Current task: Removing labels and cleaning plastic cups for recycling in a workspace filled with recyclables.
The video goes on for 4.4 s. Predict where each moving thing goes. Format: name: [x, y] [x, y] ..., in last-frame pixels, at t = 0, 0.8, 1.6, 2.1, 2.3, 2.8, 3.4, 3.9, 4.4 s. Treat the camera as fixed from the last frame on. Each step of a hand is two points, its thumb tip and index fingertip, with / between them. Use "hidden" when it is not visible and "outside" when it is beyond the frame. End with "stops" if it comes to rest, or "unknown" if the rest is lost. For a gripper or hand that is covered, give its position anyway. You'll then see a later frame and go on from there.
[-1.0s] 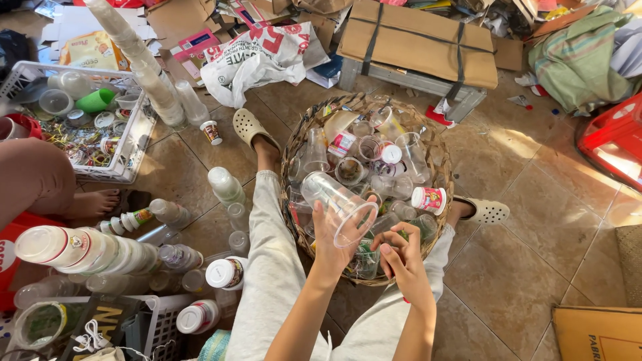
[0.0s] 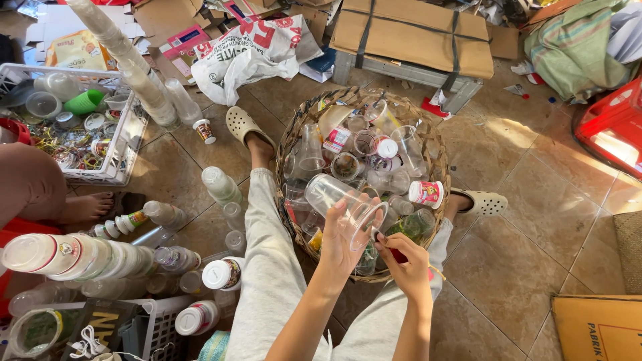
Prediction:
clear plastic cup: [344, 206] [348, 206] [350, 211] [343, 208] [339, 203] [343, 199] [342, 206] [357, 206] [359, 207]
red utility knife: [396, 254] [400, 246] [397, 252] [396, 251] [389, 253] [388, 254] [402, 255] [389, 272] [389, 257]
left hand: [341, 203]/[354, 192] [340, 202]/[356, 193] [345, 213]/[369, 197] [333, 196]/[355, 195] [327, 199]/[341, 196] [342, 208]/[345, 185] [331, 207]/[351, 189] [338, 214]/[356, 191] [347, 211]/[362, 195]
right hand: [376, 248]/[383, 248] [382, 231]/[383, 237] [378, 241]/[382, 245] [377, 238]/[382, 246] [371, 243]/[373, 250] [375, 249]/[372, 245] [384, 247]/[389, 244] [401, 244]/[394, 220] [377, 248]/[391, 217]

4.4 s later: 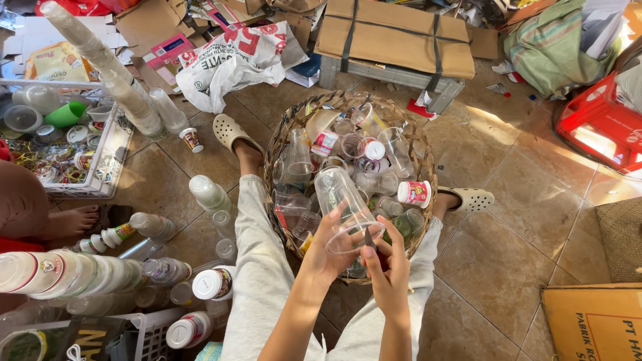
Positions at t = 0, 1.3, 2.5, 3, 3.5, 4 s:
clear plastic cup: [347, 210] [352, 217] [356, 221] [352, 220] [345, 220] [345, 220]
red utility knife: [378, 259] [396, 253] [393, 265] [385, 264] [383, 260] [379, 261]
left hand: [335, 215]/[349, 198] [370, 236]/[343, 205] [374, 237]/[345, 211] [368, 235]/[344, 212] [362, 235]/[335, 212] [363, 233]/[336, 210]
right hand: [366, 250]/[378, 219] [387, 243]/[386, 233] [371, 259]/[378, 261] [366, 259]/[371, 258] [368, 252]/[367, 245] [362, 257]/[366, 252]

